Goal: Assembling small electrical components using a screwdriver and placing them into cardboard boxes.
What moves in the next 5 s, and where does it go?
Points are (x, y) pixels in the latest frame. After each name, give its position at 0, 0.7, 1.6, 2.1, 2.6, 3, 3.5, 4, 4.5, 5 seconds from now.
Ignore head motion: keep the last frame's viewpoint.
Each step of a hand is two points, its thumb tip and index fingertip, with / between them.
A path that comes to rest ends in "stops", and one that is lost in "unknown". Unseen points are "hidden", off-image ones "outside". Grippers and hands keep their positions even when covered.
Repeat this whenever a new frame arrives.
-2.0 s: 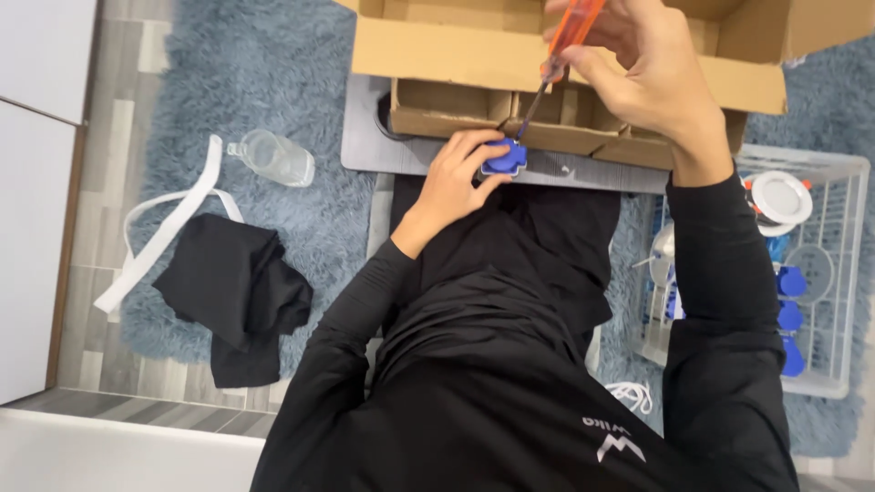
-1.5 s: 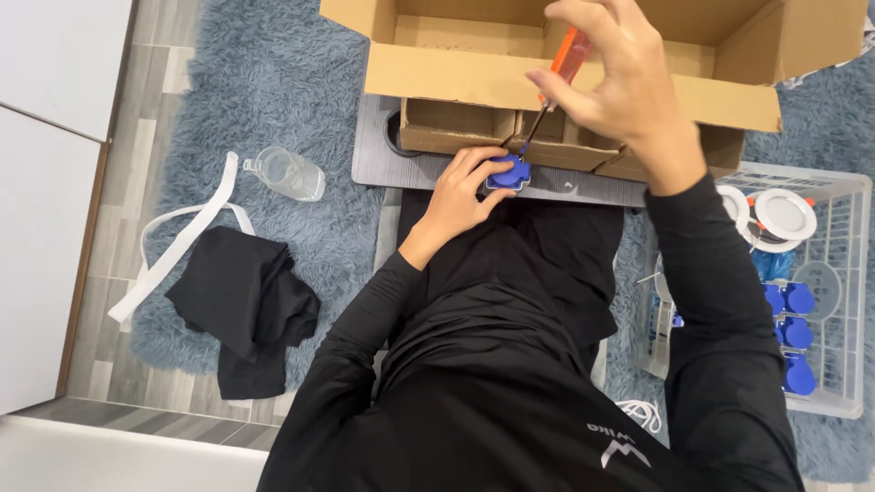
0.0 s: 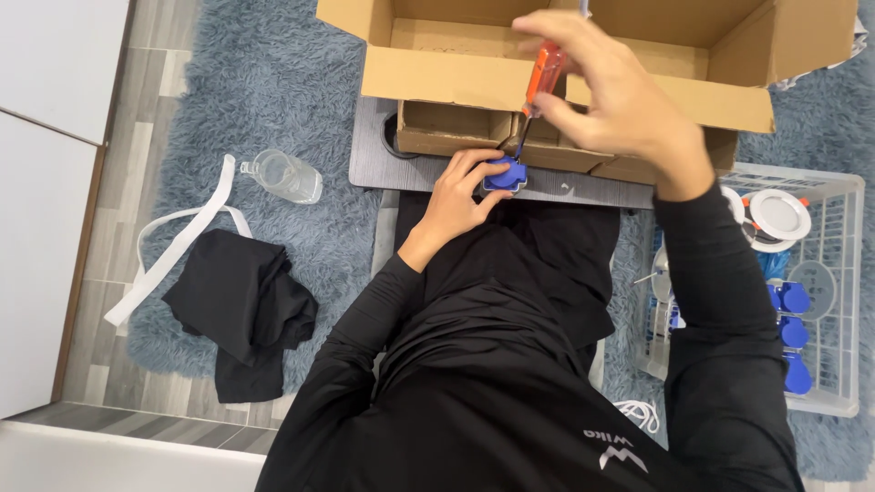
orange-handled screwdriver: (539, 87) (539, 80) (547, 94) (544, 128) (549, 130) (542, 143) (551, 161) (595, 185) (525, 151) (539, 141)
blue-capped electrical socket: (505, 175) (505, 176) (505, 181) (504, 188) (505, 193) (499, 192) (501, 194) (509, 199) (498, 190) (497, 181)
left hand: (507, 194)/(506, 167) (507, 194)/(506, 168) (508, 201)/(504, 177) (510, 209)/(508, 184) (508, 216)/(505, 191) (506, 214)/(500, 191) (506, 213)/(503, 191) (510, 217)/(509, 195) (499, 212)/(509, 189) (509, 198)/(504, 169)
right hand: (544, 102)/(524, 25) (526, 89)/(529, 17) (537, 103)/(531, 41) (559, 121)/(561, 116) (549, 140)/(554, 110) (520, 135)/(545, 111) (535, 174)/(570, 155) (604, 210)/(630, 173) (518, 165)/(535, 134) (528, 149)/(549, 119)

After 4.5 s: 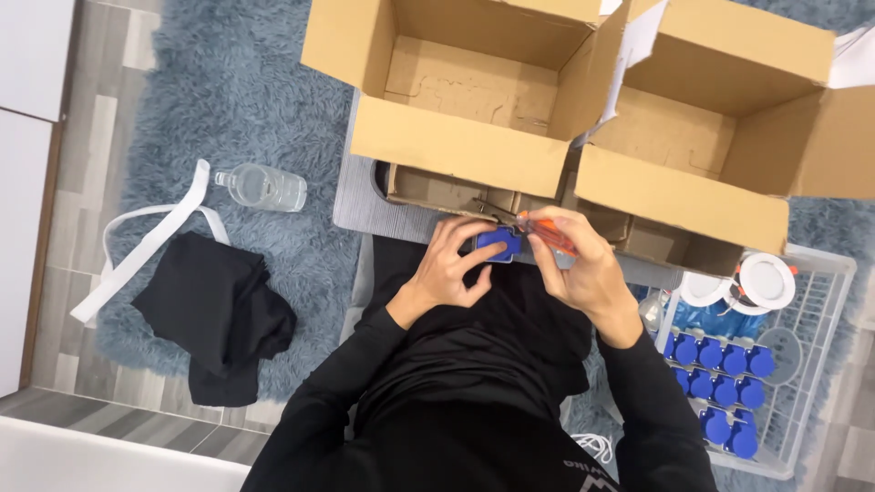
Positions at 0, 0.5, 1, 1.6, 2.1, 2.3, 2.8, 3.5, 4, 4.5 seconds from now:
orange-handled screwdriver: (536, 228) (555, 228) (625, 243) (650, 248) (659, 245) (659, 243) (693, 280) (623, 249) (593, 238) (596, 272)
blue-capped electrical socket: (496, 246) (497, 242) (507, 267) (507, 267) (507, 267) (507, 267) (508, 262) (504, 236) (503, 230) (505, 221)
left hand: (494, 264)/(508, 243) (506, 250)/(507, 225) (501, 209)/(494, 179) (484, 183)/(494, 179) (486, 194)/(493, 187) (490, 209)/(495, 206) (519, 277)/(529, 247) (507, 263)/(513, 232) (512, 255)/(515, 225) (513, 246)/(515, 218)
right hand: (525, 237)/(552, 218) (540, 229)/(572, 210) (647, 243)/(723, 236) (686, 249)/(770, 242) (708, 256)/(803, 250) (705, 250)/(802, 235) (709, 257)/(862, 269) (622, 235)/(692, 212) (559, 230)/(599, 190) (602, 268)/(598, 221)

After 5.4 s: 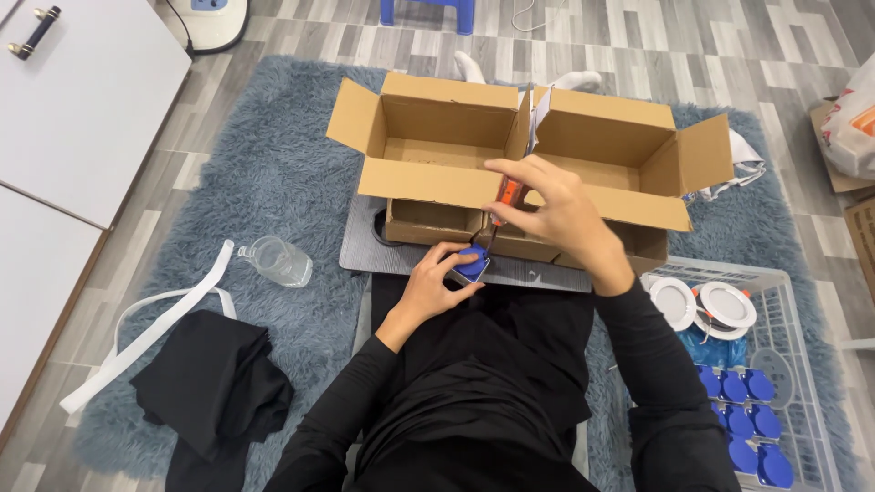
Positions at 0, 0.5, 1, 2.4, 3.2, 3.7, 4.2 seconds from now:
orange-handled screwdriver: (505, 204) (508, 206) (504, 207) (485, 218) (536, 208) (545, 212) (541, 220)
left hand: (480, 285)/(476, 258) (480, 285)/(475, 259) (481, 286)/(476, 261) (485, 288)/(480, 263) (446, 229)/(448, 214) (442, 223)/(445, 210) (425, 224)/(427, 214)
right hand: (490, 207)/(488, 166) (511, 213)/(489, 161) (494, 212)/(481, 170) (477, 219)/(483, 185) (568, 196)/(594, 174) (589, 203)/(612, 183) (583, 220)/(608, 199)

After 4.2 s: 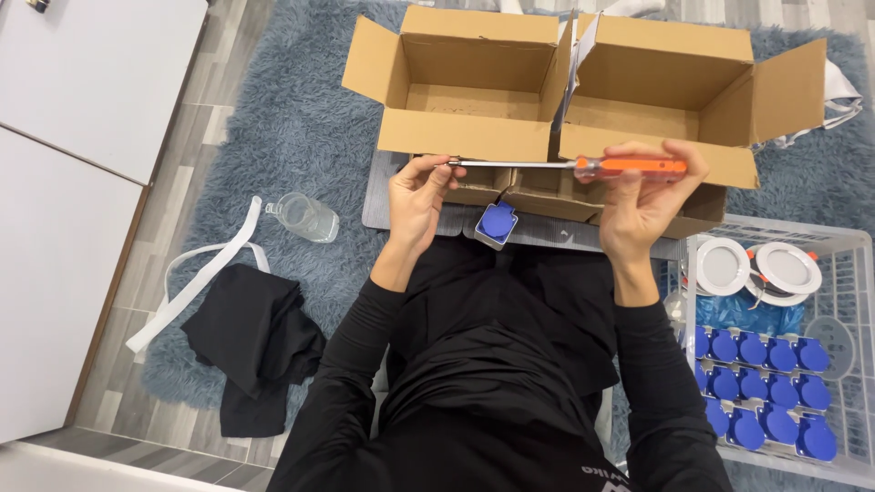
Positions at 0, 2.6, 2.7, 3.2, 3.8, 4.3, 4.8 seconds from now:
orange-handled screwdriver: (582, 167) (462, 193) (471, 187) (473, 183) (480, 185) stops
left hand: (446, 167)/(448, 156) (487, 198)/(462, 181) (491, 197)/(471, 176) (481, 179)/(484, 152) (491, 186)/(496, 158) (499, 191)/(500, 159) (489, 198)/(480, 164)
right hand: (636, 169)/(673, 141) (517, 275)/(535, 237) (497, 281)/(512, 248) (490, 252)/(498, 231) (492, 255)/(500, 234) stops

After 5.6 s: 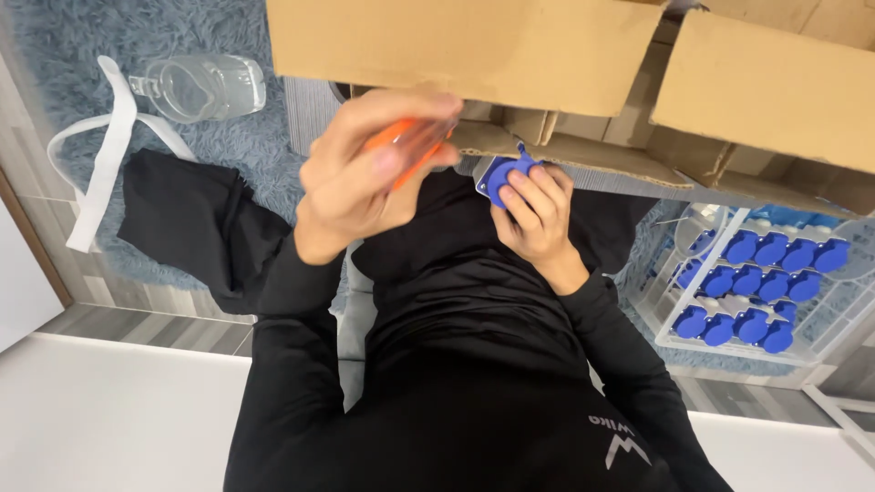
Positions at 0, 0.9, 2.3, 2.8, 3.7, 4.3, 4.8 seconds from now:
orange-handled screwdriver: (424, 144) (352, 374) (394, 357) (394, 302) (397, 254) (343, 226) (314, 229)
blue-capped electrical socket: (507, 179) (499, 197) stops
left hand: (450, 137)/(417, 152) (347, 364)/(251, 432) (403, 334)/(255, 375) (404, 287)/(238, 307) (391, 255)/(252, 211) (346, 227)/(183, 208) (311, 222)/(134, 215)
right hand: (497, 190)/(501, 189) (542, 252)/(527, 196) (535, 185)/(541, 182) (552, 181)/(559, 181) (528, 210)/(533, 193) (540, 176)/(542, 164) (478, 239)/(502, 189)

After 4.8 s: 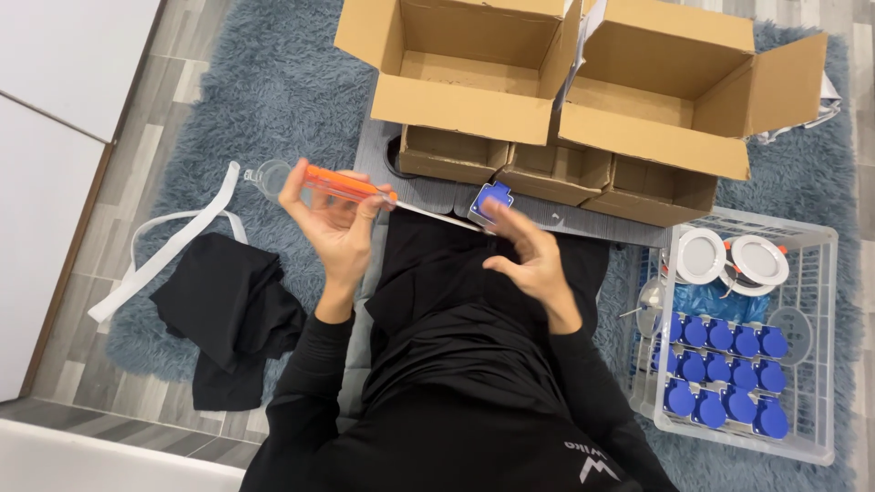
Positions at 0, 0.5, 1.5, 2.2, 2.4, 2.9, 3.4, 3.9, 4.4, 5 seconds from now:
orange-handled screwdriver: (383, 197) (389, 189) (478, 166) (468, 164) (475, 169) (481, 166) (484, 166) (486, 173) (479, 163) (472, 171)
left hand: (382, 194)/(297, 160) (403, 189)/(332, 143) (490, 172)/(491, 135) (486, 172)/(484, 130) (476, 166)/(491, 135) (497, 173)/(503, 131) (495, 170)/(504, 130) (493, 171)/(512, 138) (478, 156)/(495, 120) (481, 179)/(484, 130)
right hand: (479, 257)/(495, 209) (483, 227)/(487, 196) (476, 229)/(487, 200) (475, 229)/(487, 199) (475, 228)/(488, 198) (474, 223)/(487, 196) (473, 222)/(488, 195) (474, 222)/(486, 195) (473, 221)/(486, 195) (477, 224)/(485, 185)

